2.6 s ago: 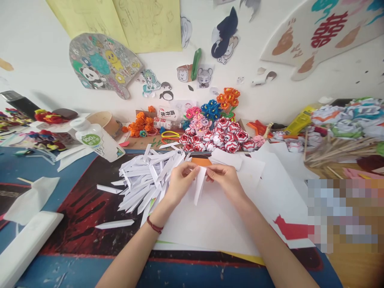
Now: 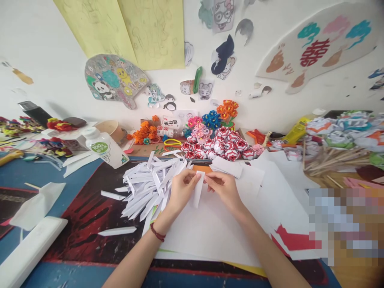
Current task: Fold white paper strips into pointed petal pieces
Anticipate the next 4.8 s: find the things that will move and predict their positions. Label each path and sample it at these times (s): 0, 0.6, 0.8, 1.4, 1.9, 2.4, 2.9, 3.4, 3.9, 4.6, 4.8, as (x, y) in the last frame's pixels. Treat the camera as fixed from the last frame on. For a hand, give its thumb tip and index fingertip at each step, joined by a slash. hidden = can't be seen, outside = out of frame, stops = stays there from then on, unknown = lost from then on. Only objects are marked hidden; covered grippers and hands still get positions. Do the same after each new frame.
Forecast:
white paper strip: (199, 189) (198, 192) (199, 193) (202, 193) (202, 193) (201, 196) (201, 200) (204, 197) (204, 208) (198, 207) (199, 210)
left hand: (200, 174)/(199, 178) (201, 175)/(200, 181) (200, 174)/(200, 179) (201, 176)/(199, 182) (201, 176)/(199, 182) (201, 175)/(199, 179) (200, 179)/(201, 185) (200, 185)/(203, 188) (201, 183)/(203, 186) (200, 185)/(200, 189) (200, 187)/(200, 192)
right hand: (206, 177)/(204, 178) (205, 177)/(203, 181) (206, 177)/(203, 180) (206, 176)/(204, 181) (206, 176)/(205, 181) (205, 178)/(204, 184) (203, 178)/(204, 186) (203, 179)/(204, 185) (204, 184)/(204, 189) (200, 186)/(202, 189) (201, 188)/(203, 192)

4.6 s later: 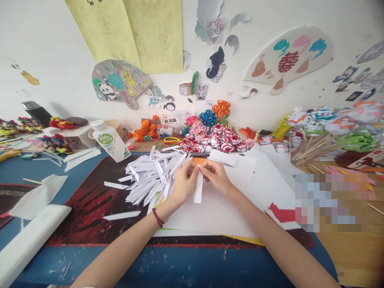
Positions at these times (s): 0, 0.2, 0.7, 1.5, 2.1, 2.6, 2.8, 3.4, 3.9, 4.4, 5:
white paper strip: (199, 186) (199, 188) (200, 189) (211, 170) (214, 166) (216, 165) (212, 170) (211, 171) (208, 168) (203, 178) (200, 181)
left hand: (200, 166)/(200, 171) (200, 168)/(200, 173) (200, 171)/(202, 177) (203, 174)/(203, 180) (201, 178)/(203, 181) (198, 177)/(200, 180) (200, 173)/(201, 176) (211, 182)/(208, 172) (206, 176)/(207, 170) (199, 171)/(199, 178) (194, 169)/(195, 168)
right hand: (200, 167)/(201, 172) (201, 168)/(202, 173) (201, 169)/(202, 175) (216, 156)/(217, 161) (220, 154)/(221, 158) (222, 154)/(223, 158) (218, 157)/(219, 162) (212, 162)/(214, 167) (207, 162)/(203, 165) (202, 170)/(200, 173) (199, 174)/(196, 173)

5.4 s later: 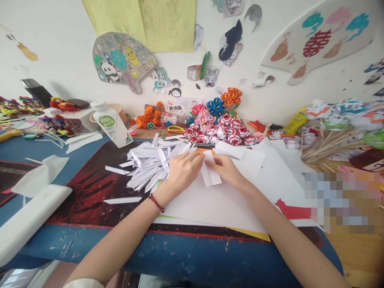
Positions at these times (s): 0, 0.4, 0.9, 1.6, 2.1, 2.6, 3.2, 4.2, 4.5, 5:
right hand: (205, 161)/(201, 161) (206, 160)/(205, 164) (204, 163)/(204, 166) (205, 163)/(209, 170) (206, 162)/(210, 169) (205, 164)/(207, 169) (205, 163)/(208, 169) (203, 164)/(207, 173) stops

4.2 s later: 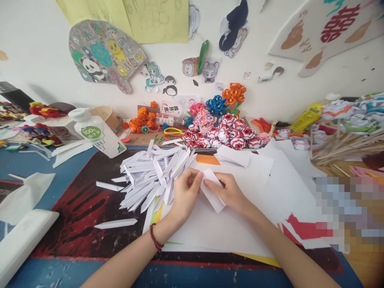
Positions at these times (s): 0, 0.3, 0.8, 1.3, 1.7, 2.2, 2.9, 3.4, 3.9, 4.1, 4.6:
white paper strip: (212, 190) (213, 191) (211, 193) (212, 194) (213, 197) (215, 199) (218, 203) (220, 200) (222, 183) (212, 175) (214, 183)
left hand: (203, 173)/(203, 180) (204, 173)/(203, 180) (203, 174)/(203, 181) (204, 175)/(204, 181) (204, 177)/(205, 183) (207, 180)/(208, 186) (208, 185)/(210, 191) (211, 185)/(213, 187) (209, 173)/(208, 179) (202, 167)/(201, 174) (202, 178)/(201, 186)
right hand: (205, 180)/(210, 189) (205, 181)/(209, 189) (204, 181)/(208, 190) (204, 182)/(210, 192) (206, 184)/(210, 193) (208, 186)/(212, 194) (211, 189)/(217, 200) (215, 188)/(223, 198) (214, 171)/(215, 178) (206, 167)/(204, 171) (208, 172)/(217, 181)

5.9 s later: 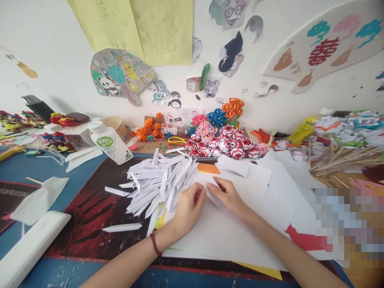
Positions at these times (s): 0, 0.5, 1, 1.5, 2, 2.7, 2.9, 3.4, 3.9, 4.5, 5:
left hand: (205, 190)/(205, 198) (206, 190)/(205, 199) (206, 192)/(206, 200) (205, 193)/(205, 202) (206, 196)/(207, 200) (203, 195)/(206, 199) (203, 194)/(206, 198) (204, 192)/(204, 200) (203, 182)/(203, 186) (204, 187)/(205, 188) (204, 187)/(205, 187)
right hand: (209, 184)/(219, 191) (210, 184)/(217, 192) (210, 184)/(219, 193) (210, 184)/(217, 194) (210, 186)/(211, 194) (209, 184)/(206, 190) (208, 184)/(206, 191) (210, 186)/(215, 194) (210, 181)/(208, 183) (210, 189)/(215, 193) (210, 189)/(216, 194)

